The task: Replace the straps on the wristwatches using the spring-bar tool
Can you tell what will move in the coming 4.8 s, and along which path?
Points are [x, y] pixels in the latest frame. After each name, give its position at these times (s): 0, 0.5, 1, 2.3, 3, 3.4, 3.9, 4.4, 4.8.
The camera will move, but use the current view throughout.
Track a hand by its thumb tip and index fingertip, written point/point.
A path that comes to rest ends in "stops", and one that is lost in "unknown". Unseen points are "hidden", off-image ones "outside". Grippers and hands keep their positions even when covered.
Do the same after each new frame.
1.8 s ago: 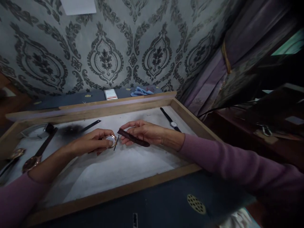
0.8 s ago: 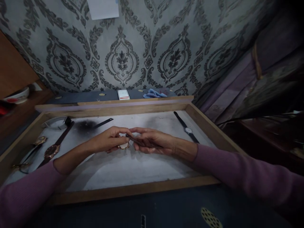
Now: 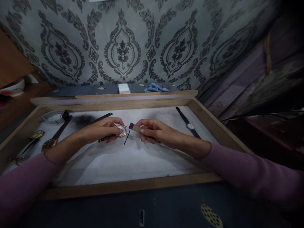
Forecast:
rose-gold wristwatch with half strap: [120, 130] [123, 133] [122, 134] [121, 138] stops
brown leather strap piece: [144, 132] [144, 131] [141, 136] stops
left hand: [127, 132]/[123, 133] [126, 136]/[121, 138] [126, 139]/[122, 140] [124, 140]/[121, 142] [125, 143]/[120, 143] [125, 141]/[120, 143] [124, 145]/[122, 143] [124, 144]/[123, 144] [123, 143]/[121, 143]
right hand: [137, 131]/[135, 132] [134, 126]/[134, 128] [132, 131]/[132, 136] [129, 136]/[131, 141] [130, 137]/[129, 137] stops

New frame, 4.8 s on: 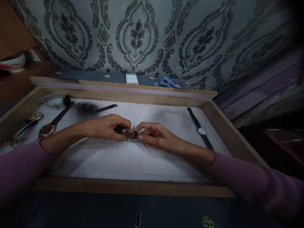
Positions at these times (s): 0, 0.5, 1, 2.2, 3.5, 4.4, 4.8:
brown leather strap piece: [148, 137] [148, 138] [148, 137] [150, 135] [154, 134] stops
right hand: [136, 137]/[134, 136] [136, 137]/[134, 137] [137, 137]/[134, 137] [139, 130]/[139, 129] [152, 126]/[152, 125] [115, 107]/[110, 105] [112, 109]/[112, 109]

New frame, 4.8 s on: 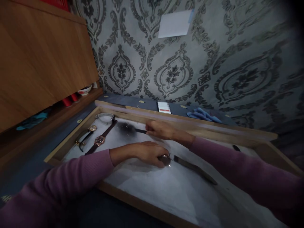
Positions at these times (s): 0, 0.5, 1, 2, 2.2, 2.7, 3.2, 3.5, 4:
brown leather strap piece: [195, 168] [195, 168] [195, 168] [199, 176] [200, 174] [196, 171] stops
black snap-off knife blade: [143, 132] [164, 133] [168, 135] stops
left hand: [162, 167]/[162, 164] [162, 165]/[162, 163] [169, 168]/[163, 166] [172, 168]/[164, 165] [175, 168]/[166, 165] [174, 167]/[167, 166] [172, 164]/[174, 161] [181, 170]/[178, 174] [183, 166]/[177, 173]
right hand: [148, 132]/[147, 131] [175, 134]/[173, 136] [193, 151]/[192, 155] [186, 162]/[184, 156] [188, 158]/[186, 154] [186, 160]/[183, 155] stops

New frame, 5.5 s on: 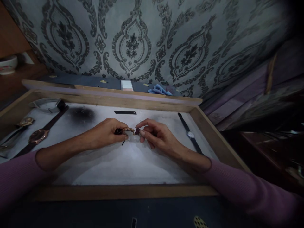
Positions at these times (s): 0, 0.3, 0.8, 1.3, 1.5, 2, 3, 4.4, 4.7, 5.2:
rose-gold wristwatch with half strap: [128, 132] [128, 132] [129, 132] [128, 133] [129, 133] [127, 134] [126, 137] [124, 139] stops
brown leather strap piece: [147, 137] [147, 136] [148, 136] [149, 135] [148, 135] [146, 137] [146, 139] [142, 142] stops
left hand: [126, 138]/[127, 141] [126, 138]/[127, 141] [130, 140]/[125, 143] [131, 140]/[126, 143] [132, 140]/[126, 143] [127, 137]/[126, 140] [130, 147]/[125, 146] [127, 152]/[127, 142] [125, 151]/[129, 137] [127, 154]/[131, 136]
right hand: [139, 131]/[136, 129] [140, 132]/[136, 131] [141, 135]/[135, 134] [140, 135]/[136, 131] [139, 135]/[140, 136] [136, 136]/[139, 138] [135, 139]/[138, 141] [131, 144]/[130, 144] [132, 141]/[130, 142] [125, 143]/[130, 142]

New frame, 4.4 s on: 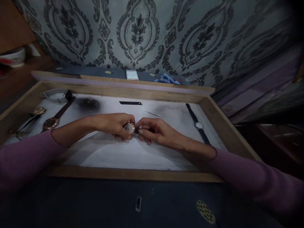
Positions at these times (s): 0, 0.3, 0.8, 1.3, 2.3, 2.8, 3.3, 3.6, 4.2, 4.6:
rose-gold wristwatch with half strap: [129, 128] [129, 128] [131, 129] [134, 125] [129, 122] stops
left hand: [132, 140]/[132, 131] [131, 139]/[135, 127] [133, 142]/[137, 125] [133, 109]/[132, 117] [135, 129]/[131, 127] [134, 130]/[131, 128] [135, 129]/[131, 127] [134, 129]/[130, 128] [132, 128]/[128, 129] [130, 127]/[127, 129]
right hand: [137, 133]/[136, 133] [137, 129]/[136, 131] [131, 130]/[136, 130] [133, 123]/[140, 126] [140, 120]/[140, 118] [140, 120]/[139, 119] [140, 122]/[139, 120] [140, 123]/[139, 121] stops

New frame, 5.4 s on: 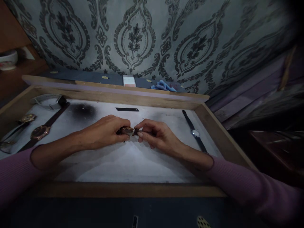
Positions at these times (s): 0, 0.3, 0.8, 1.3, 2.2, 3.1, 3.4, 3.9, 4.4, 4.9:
left hand: [127, 136]/[123, 138] [127, 136]/[123, 138] [128, 136]/[123, 137] [127, 136]/[122, 138] [128, 136]/[123, 138] [132, 141]/[133, 137] [132, 140]/[135, 137] [133, 140]/[137, 132] [132, 140]/[137, 129] [130, 141]/[135, 132]
right hand: [138, 134]/[135, 132] [138, 134]/[135, 132] [138, 135]/[134, 134] [138, 133]/[135, 130] [139, 135]/[134, 134] [136, 136]/[140, 137] stops

